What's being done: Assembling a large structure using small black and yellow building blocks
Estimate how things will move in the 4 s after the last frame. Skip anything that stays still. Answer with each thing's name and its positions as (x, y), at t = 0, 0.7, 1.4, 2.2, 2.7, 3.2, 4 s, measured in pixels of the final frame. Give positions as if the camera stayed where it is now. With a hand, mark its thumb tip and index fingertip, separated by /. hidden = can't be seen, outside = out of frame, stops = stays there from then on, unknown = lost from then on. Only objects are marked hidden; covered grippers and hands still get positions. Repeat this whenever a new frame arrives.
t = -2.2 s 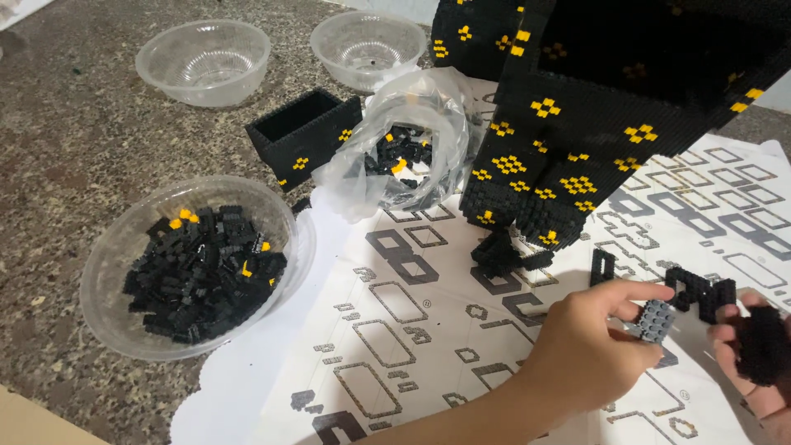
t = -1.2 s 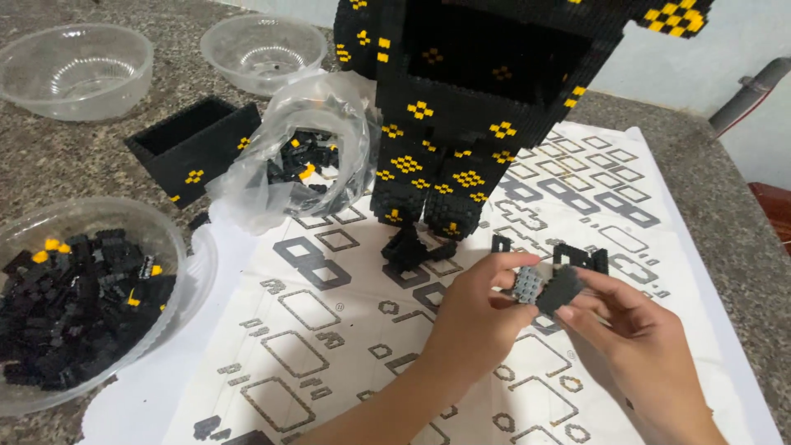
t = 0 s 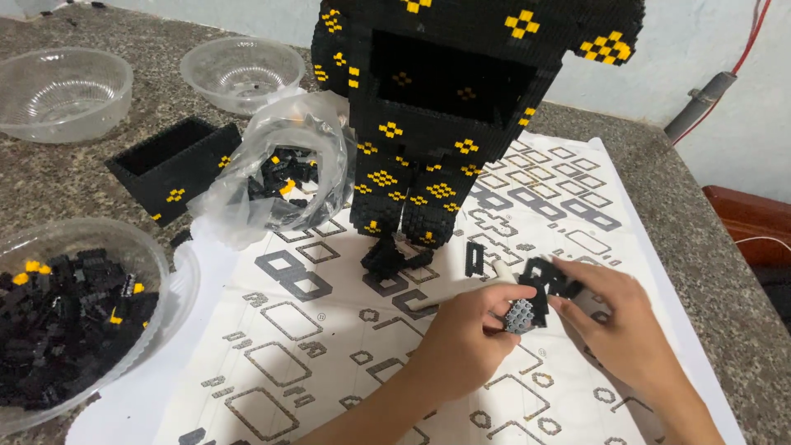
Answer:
small gray block piece: (519, 316) (523, 300) hidden hidden hidden hidden hidden
black block assembly with open frame: (540, 282) (556, 291) (543, 292) (540, 292) (537, 292) stops
left hand: (514, 335)/(534, 292) (524, 321)/(528, 276) (518, 317)/(527, 289) (513, 314)/(531, 294) (520, 319)/(531, 294) (524, 321)/(528, 290) (535, 318)/(529, 296)
right hand: (550, 304)/(553, 262) (581, 300)/(571, 288) (569, 302)/(568, 279) (568, 294)/(566, 285) (562, 292)/(560, 291) stops

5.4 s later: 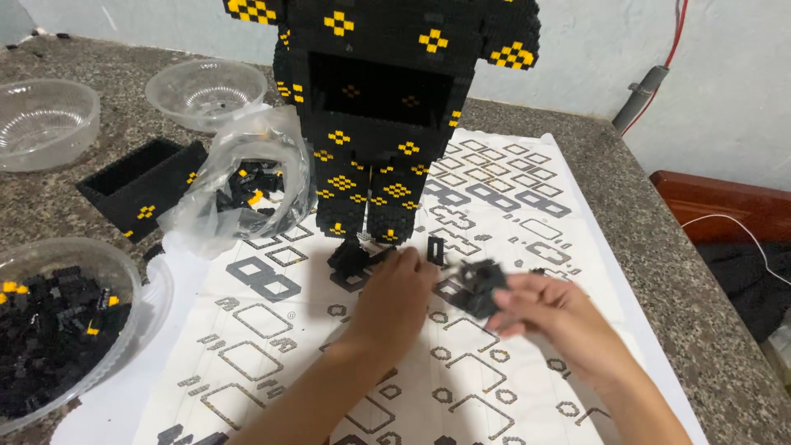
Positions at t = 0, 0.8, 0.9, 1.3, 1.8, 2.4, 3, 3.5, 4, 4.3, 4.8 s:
black block assembly with open frame: (478, 287) (455, 290) (454, 290) (457, 288) (460, 292) (459, 291) (458, 292) (460, 293) (451, 294) stops
small white plastic hammer: (451, 269) (461, 260) (462, 261) (472, 252) (480, 266) (477, 274) (474, 281) (482, 268) (470, 277) (447, 290) (457, 259)
left hand: (420, 289)/(428, 276) (443, 261)/(441, 280) (444, 263)/(443, 280) (455, 263)/(458, 265) (459, 276)/(466, 277) (462, 281)/(469, 275) (460, 282)/(471, 282) (464, 275)/(476, 281) (445, 283)/(445, 300) (435, 293)/(445, 295) (434, 259)/(432, 281)
right hand: (500, 302)/(488, 296) (475, 308)/(467, 281) (473, 306)/(468, 278) (477, 309)/(476, 279) (490, 306)/(480, 272) (490, 305)/(479, 272) (490, 306)/(479, 278) (469, 307)/(474, 279) (469, 308)/(471, 274) (466, 303)/(464, 265) (462, 312)/(454, 279)

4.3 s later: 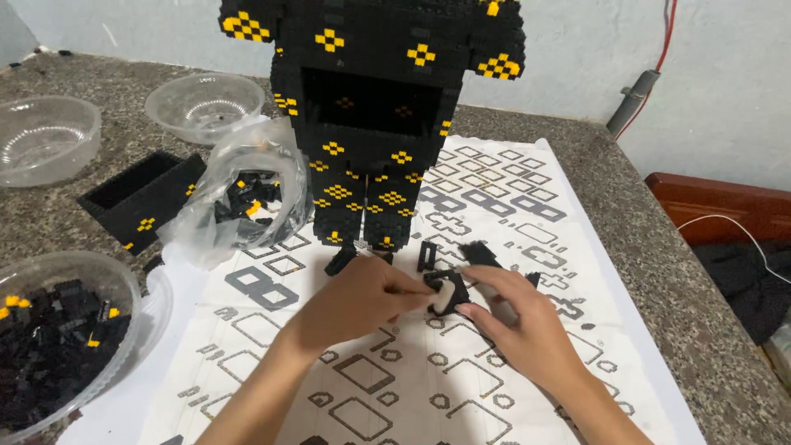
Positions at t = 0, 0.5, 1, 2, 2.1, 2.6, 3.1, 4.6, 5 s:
black block assembly with open frame: (450, 293) (448, 295) (464, 274) (492, 284) (493, 283) (450, 303) (449, 302) (465, 297) (469, 299)
small white plastic hammer: (442, 297) (452, 265) (444, 235) (470, 270) (469, 268) (442, 266) (462, 251) (466, 256) (469, 272)
left hand: (431, 300)/(441, 302) (429, 267)/(428, 288) (440, 259)/(442, 238) (469, 290)/(467, 271) (470, 288)/(464, 268) (430, 281)/(424, 297) (445, 264)/(444, 268) (444, 282)/(460, 251) (450, 313)/(465, 263)
right hand: (462, 309)/(459, 271) (458, 318)/(450, 285) (487, 288)/(480, 264) (500, 296)/(505, 270) (494, 298)/(505, 264) (465, 312)/(463, 284) (460, 317)/(458, 281) (457, 320)/(473, 265) (460, 321)/(477, 265)

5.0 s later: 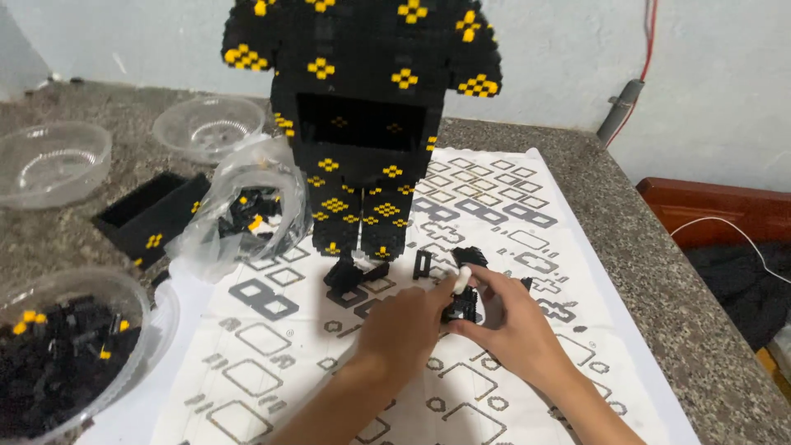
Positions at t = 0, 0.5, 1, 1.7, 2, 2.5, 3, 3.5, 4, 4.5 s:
black block assembly with open frame: (461, 305) (470, 310) (457, 303) (456, 306) (458, 307) (472, 318) (460, 296) (464, 300) (476, 283) (557, 242)
small white plastic hammer: (461, 279) (481, 282) (444, 271) (451, 280) (453, 271) (447, 268) (441, 265) stops
left hand: (444, 319)/(456, 270) (455, 308)/(476, 273) (424, 291)/(442, 265) (431, 296)/(443, 266) (430, 290)/(440, 261) (451, 285)/(455, 272) (447, 276)/(454, 286) (453, 286)/(448, 300) (460, 302)/(464, 289) (420, 269)/(432, 262)
right hand: (453, 326)/(468, 272) (456, 323)/(466, 285) (451, 328)/(467, 268) (449, 328)/(467, 269) (451, 330)/(465, 271) (467, 317)/(470, 327) (484, 289)/(463, 278) (492, 302)/(485, 290) (507, 286)/(496, 276) (577, 252)/(580, 252)

